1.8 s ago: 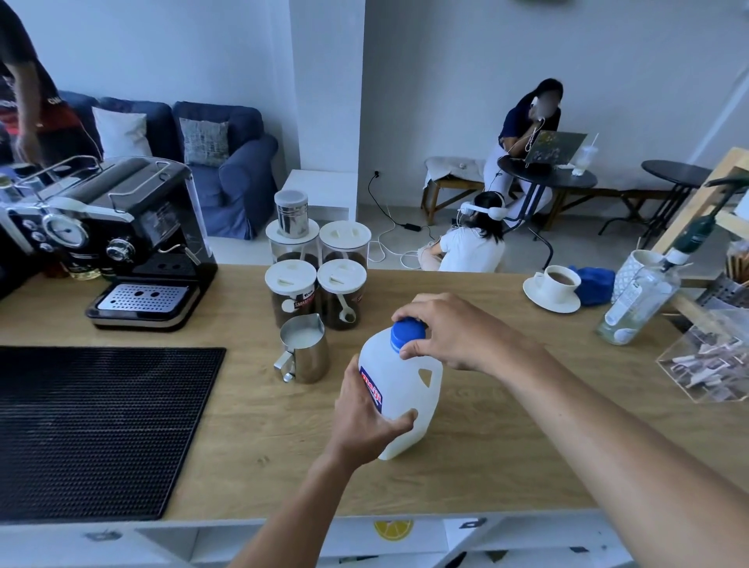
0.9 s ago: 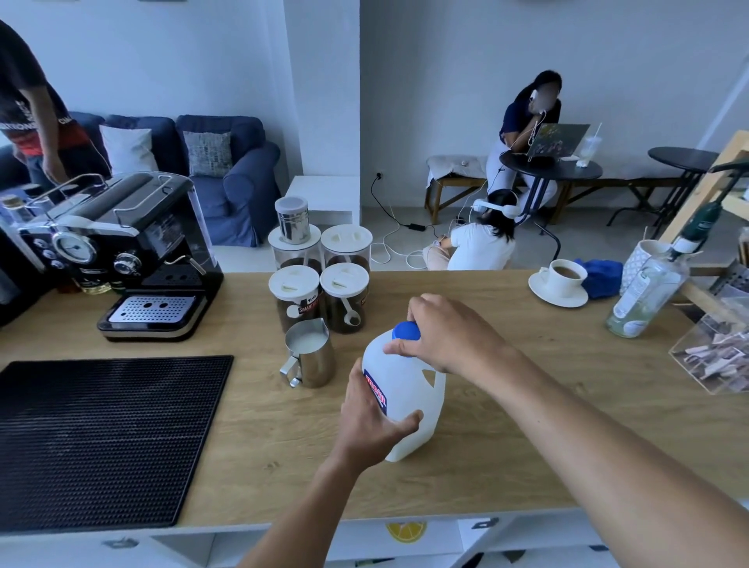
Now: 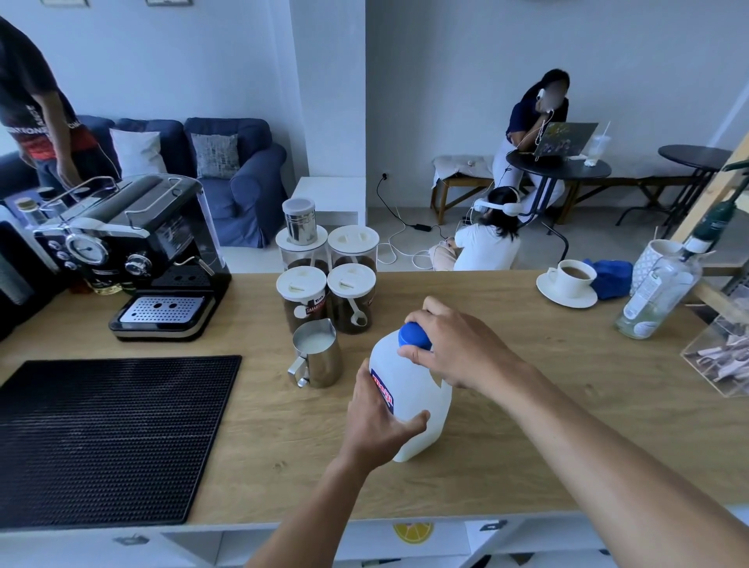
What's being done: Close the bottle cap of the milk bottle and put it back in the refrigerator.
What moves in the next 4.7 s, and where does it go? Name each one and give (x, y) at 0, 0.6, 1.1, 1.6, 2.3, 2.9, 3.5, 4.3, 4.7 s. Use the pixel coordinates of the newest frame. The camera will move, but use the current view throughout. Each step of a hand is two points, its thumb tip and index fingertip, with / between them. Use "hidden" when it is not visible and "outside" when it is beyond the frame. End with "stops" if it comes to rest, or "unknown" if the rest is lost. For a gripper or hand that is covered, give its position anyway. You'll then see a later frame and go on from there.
white plastic milk bottle: (411, 395) (410, 397) (410, 400) (409, 399) (399, 406) outside outside hidden hidden
blue bottle cap: (414, 336) (414, 338) (413, 342) (413, 341) (414, 348) (572, 465) hidden hidden hidden
left hand: (428, 414)/(387, 357) (425, 418)/(387, 358) (420, 422)/(384, 362) (420, 423)/(385, 363) (404, 434)/(387, 375) outside/(501, 512) outside unknown
right hand: (397, 344)/(408, 323) (396, 347)/(409, 328) (393, 353)/(408, 327) (398, 350)/(412, 327) (424, 394)/(426, 404) (571, 551)/outside unknown

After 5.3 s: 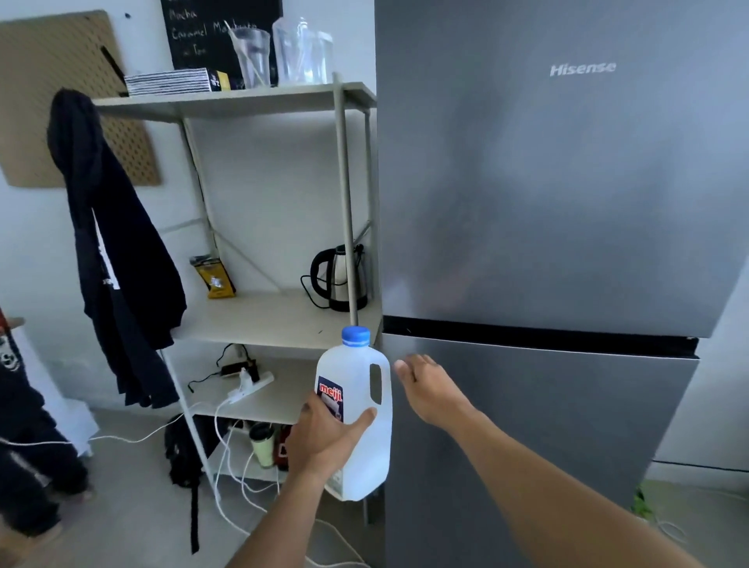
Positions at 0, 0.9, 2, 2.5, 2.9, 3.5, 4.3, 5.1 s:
white plastic milk bottle: (355, 417) (346, 400) (333, 421) (366, 478) (441, 486) (659, 541) outside outside
blue bottle cap: (356, 335) (344, 331) (334, 347) (375, 387) (467, 390) (729, 440) outside (646, 556)
grey lower refrigerator door: (527, 457) (527, 457) (534, 481) (554, 523) (574, 565) outside outside outside
left hand: (373, 409)/(328, 405) (366, 396)/(322, 395) (352, 413)/(299, 412) (385, 464)/(321, 462) (455, 469)/(387, 463) (656, 521)/(562, 484) outside/(622, 510) outside
right hand: (401, 361)/(402, 377) (388, 348)/(403, 325) (406, 374)/(405, 355) (493, 413)/(500, 448) (658, 438)/(645, 436) outside outside outside

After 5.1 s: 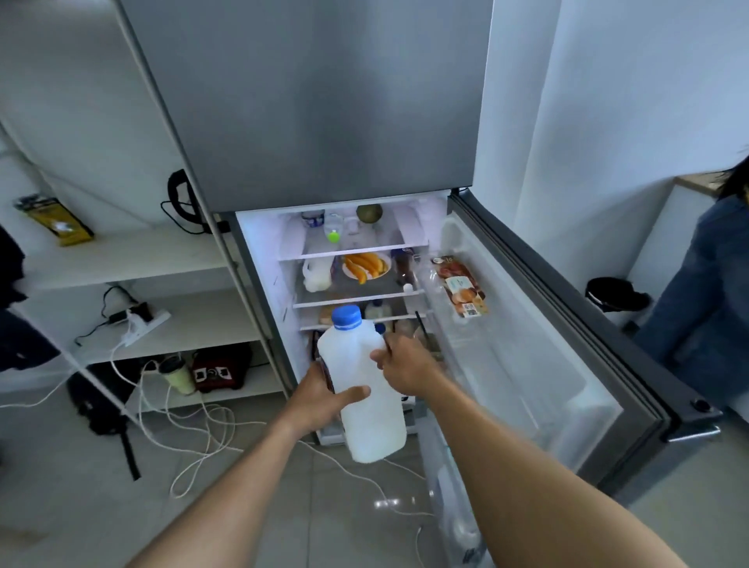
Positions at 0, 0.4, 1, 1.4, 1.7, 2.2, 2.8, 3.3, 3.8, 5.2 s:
white plastic milk bottle: (362, 386) (362, 405) (375, 397) (395, 401) (401, 402) (422, 415) (442, 441) (427, 434) (427, 434) hidden
blue bottle cap: (346, 316) (334, 362) (350, 365) (371, 368) (378, 374) (405, 388) (429, 415) (413, 403) hidden hidden
grey lower refrigerator door: (527, 392) (527, 392) (527, 392) (527, 392) (527, 392) (527, 392) (527, 392) (527, 392) (527, 392) (480, 403)
left hand: (368, 394)/(350, 366) (364, 416)/(344, 383) (384, 412)/(364, 392) (401, 416)/(378, 397) (412, 415)/(387, 401) (431, 431)/(408, 405) (445, 459)/(429, 419) (423, 416)/(413, 406) (374, 360)/(375, 374) (414, 402)/(423, 386)
right hand: (373, 354)/(378, 356) (381, 400)/(373, 389) (387, 389)/(392, 376) (411, 388)/(418, 374) (412, 385)/(418, 376) (423, 389)/(422, 380) (422, 392)/(424, 382) (422, 389)/(424, 380) (392, 370)/(395, 384) (499, 322)/(495, 310)

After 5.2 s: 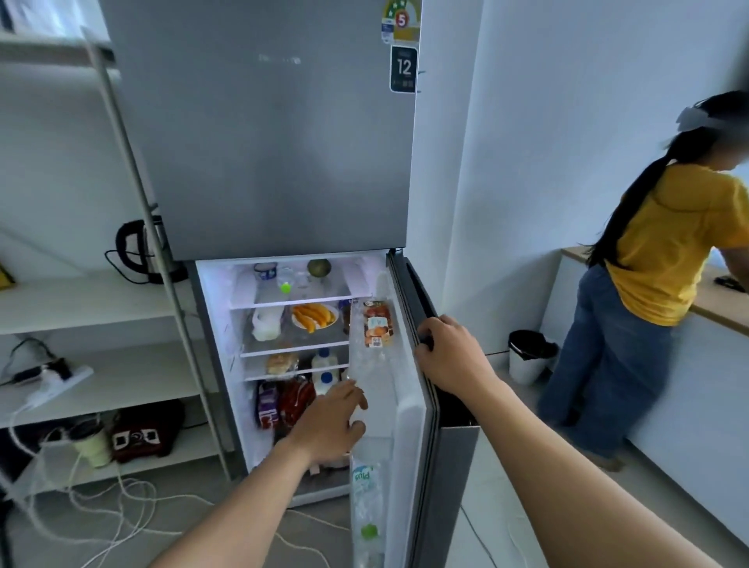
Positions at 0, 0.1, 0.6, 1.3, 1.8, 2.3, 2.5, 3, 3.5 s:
grey lower refrigerator door: (415, 427) (394, 423) (347, 405) (314, 358) (310, 341) (308, 340) (311, 342) (311, 353) (321, 355)
left hand: (359, 419)/(367, 407) (340, 416)/(346, 401) (268, 342)/(271, 331) (207, 255)/(212, 219) (215, 226)/(206, 177) (220, 221)/(202, 177) (220, 221)/(202, 177) (221, 218)/(202, 176) (222, 224)/(207, 183)
right hand: (423, 342)/(420, 334) (405, 338)/(411, 341) (331, 348)/(334, 361) (245, 315)/(244, 314) (225, 293)/(226, 290) (225, 293)/(223, 286) (225, 288)/(225, 283) (226, 279)/(228, 276) (231, 281)/(231, 277)

